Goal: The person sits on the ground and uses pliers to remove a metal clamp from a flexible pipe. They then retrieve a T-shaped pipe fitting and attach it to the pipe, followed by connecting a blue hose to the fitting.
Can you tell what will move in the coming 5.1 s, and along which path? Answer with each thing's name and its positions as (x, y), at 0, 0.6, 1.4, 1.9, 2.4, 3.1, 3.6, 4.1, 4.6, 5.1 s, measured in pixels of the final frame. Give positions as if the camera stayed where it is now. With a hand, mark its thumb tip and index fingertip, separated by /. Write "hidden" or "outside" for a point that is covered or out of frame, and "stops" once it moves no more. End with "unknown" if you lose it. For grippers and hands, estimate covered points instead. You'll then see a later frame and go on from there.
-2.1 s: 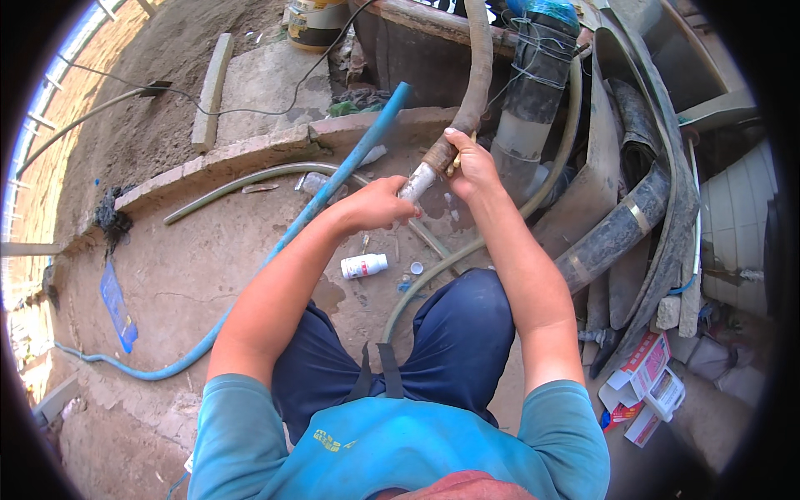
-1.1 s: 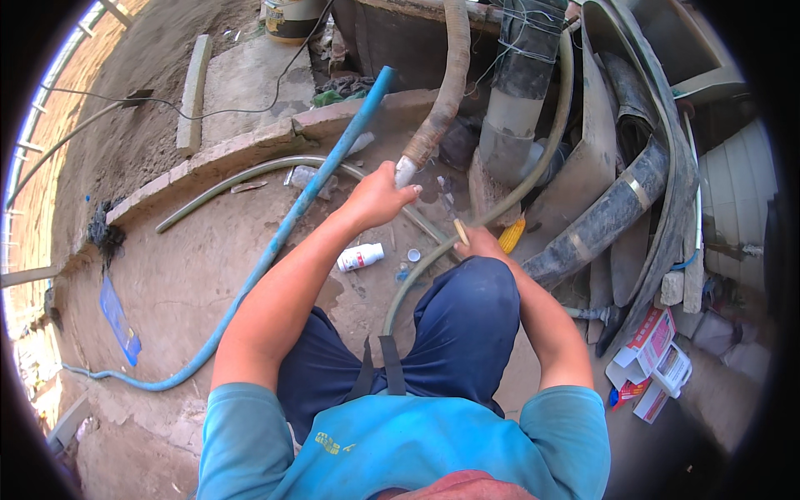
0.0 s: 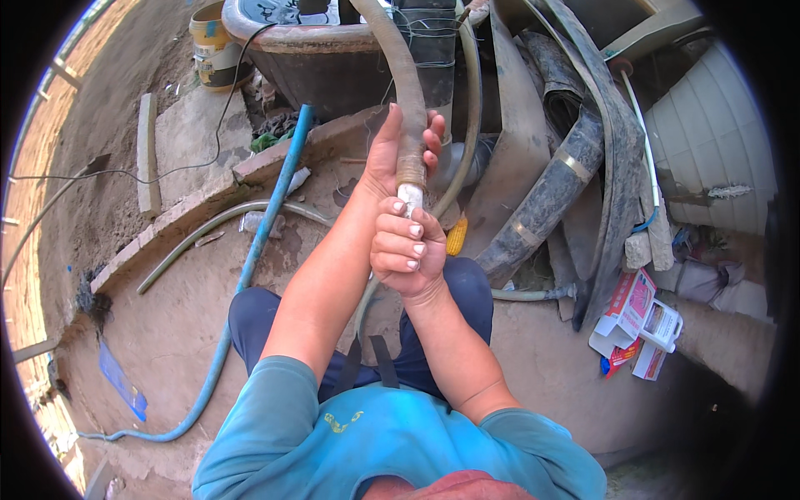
brown flexible ribbed pipe: (409, 87) (391, 115) (377, 119) (387, 121) (379, 122) (368, 122) (367, 126) (363, 122) (364, 129) (348, 120)
short white pipe connector: (409, 212) (399, 244) (370, 261) (380, 269) (365, 278) (372, 283) (377, 285) (365, 287) (360, 295) (355, 332)
left hand: (398, 107)/(433, 116) (413, 153)/(411, 160) (395, 157)/(394, 167) (404, 168)/(402, 179) (389, 168)/(392, 174) (388, 166)/(386, 176) (388, 169)/(386, 179) (381, 162)/(379, 170) (378, 166)/(378, 178) (363, 155)/(365, 168)
right hand: (412, 207)/(400, 205) (376, 250)/(385, 251) (373, 259)/(369, 261) (361, 278)/(369, 280) (377, 290)/(368, 294) (359, 284)/(359, 281) (360, 291)/(365, 289) (365, 271)/(353, 274) (370, 274)/(351, 281) (348, 325)/(349, 329)

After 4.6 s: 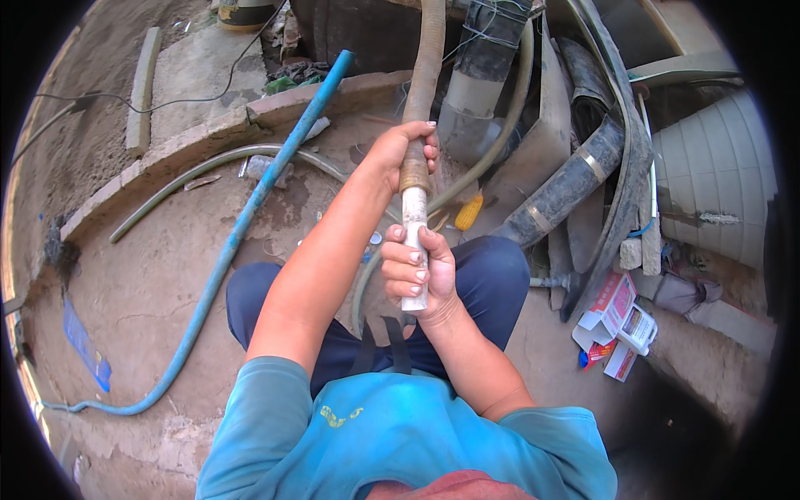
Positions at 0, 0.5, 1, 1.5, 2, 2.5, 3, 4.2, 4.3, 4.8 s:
brown flexible ribbed pipe: (424, 81) (404, 70) (415, 68) (395, 61) (390, 75) (385, 78) (392, 12) stops
short white pipe connector: (415, 246) (395, 290) (377, 209) (394, 192) (405, 202) (405, 202) (405, 202) (405, 202) (405, 202) hidden
left hand: (433, 120)/(430, 132) (413, 107)/(412, 121) (397, 100)/(408, 114) (367, 115)/(366, 123) (371, 133)/(358, 121) (352, 152)/(335, 138) (310, 228)/(291, 212) (192, 343)/(184, 320) (194, 351)/(185, 324) (635, 382)/(614, 367)
right hand: (425, 225)/(402, 230) (389, 281)/(384, 286) (363, 201)/(365, 207) (395, 191)/(399, 190) (382, 109)/(384, 115) (394, 127)/(399, 127) (441, 182)/(443, 180) (519, 499)/(510, 497) stops

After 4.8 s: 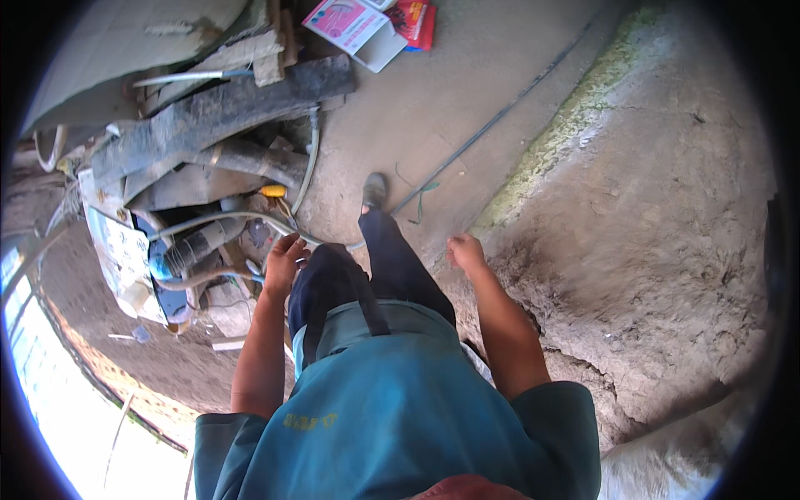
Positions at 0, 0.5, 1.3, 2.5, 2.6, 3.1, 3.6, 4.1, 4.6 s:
left hand: (300, 241)/(300, 237) (322, 152)/(319, 156) (555, 15)/(543, 17) unknown
right hand: (446, 240)/(447, 240) (476, 217)/(473, 220) (607, 70)/(605, 73) unknown

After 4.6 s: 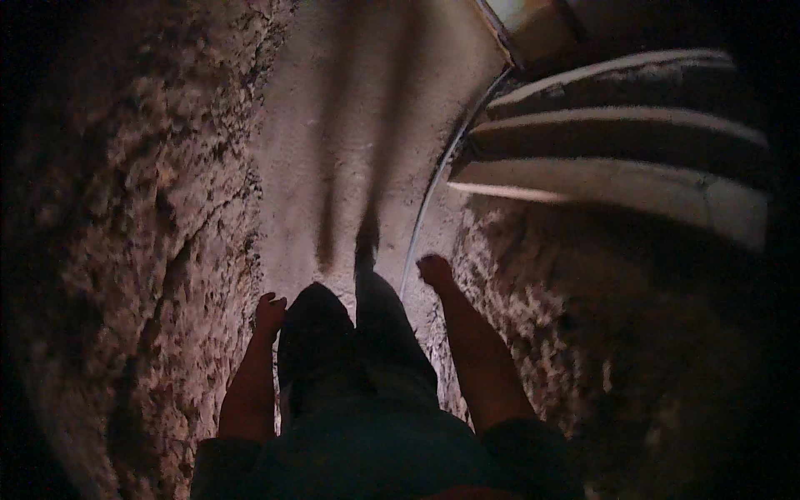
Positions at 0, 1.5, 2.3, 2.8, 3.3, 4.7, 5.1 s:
white door with rusty metal frame: (575, 22) outside hidden (672, 15) hidden hidden hidden
left hand: (285, 298)/(274, 293) outside outside outside unknown

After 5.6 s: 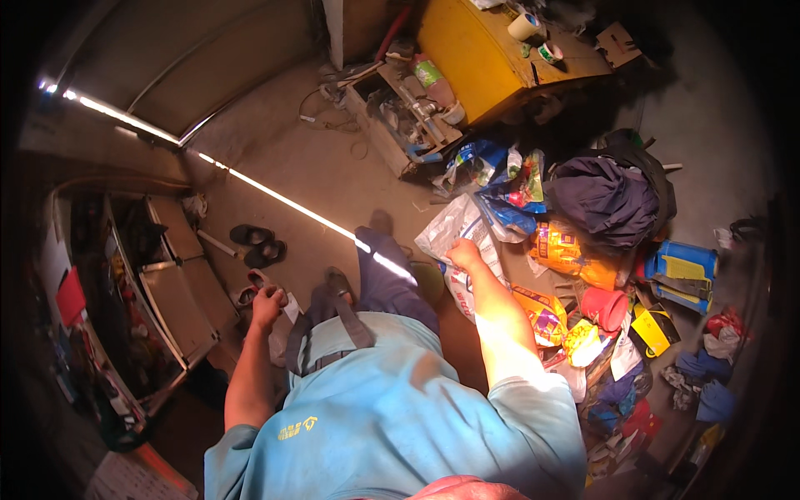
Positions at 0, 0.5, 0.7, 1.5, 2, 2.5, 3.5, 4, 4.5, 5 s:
metal T-shaped pipe fitting: (418, 109) (418, 109) (422, 118) (409, 143) (412, 222) (477, 324) (383, 461) (368, 435) outside outside
left hand: (280, 289)/(276, 287) (342, 273)/(338, 274) (356, 276)/(352, 280) (351, 226)/(342, 225) (381, 242)/(397, 223) (454, 343)/(477, 329) (472, 349)/(474, 340) (502, 426)/(503, 420) (486, 471)/(487, 463) outside
right hand: (444, 253)/(448, 251) (434, 159)/(443, 156) (431, 152)/(441, 147) (410, 173)/(413, 177) (415, 231)/(415, 230) (458, 335)/(466, 333) (390, 456)/(384, 455) (384, 441)/(375, 439) outside outside

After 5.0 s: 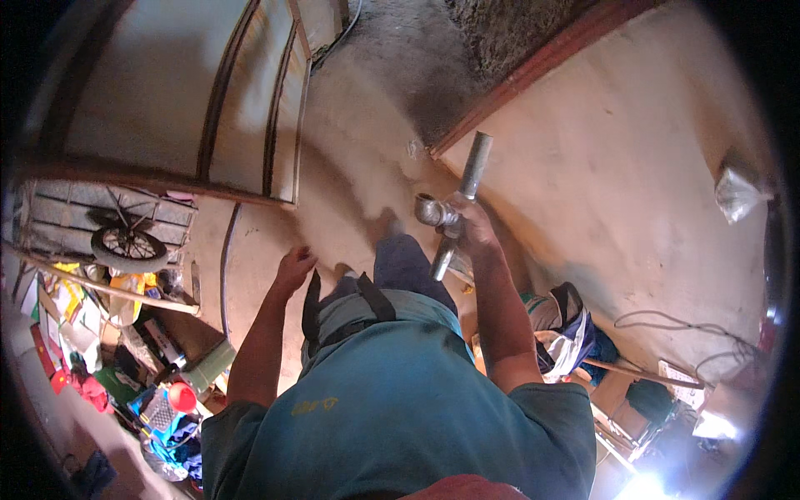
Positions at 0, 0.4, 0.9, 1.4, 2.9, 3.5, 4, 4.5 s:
metal T-shaped pipe fitting: (458, 212) (415, 98) (415, 14) outside outside outside outside outside
left hand: (315, 258)/(307, 248) (393, 96)/(387, 97) (397, 4)/(395, 14) outside outside outside outside outside
right hand: (456, 198)/(447, 205) (401, 94)/(407, 101) (419, 13)/(410, 25) outside/(453, 6) outside outside outside outside

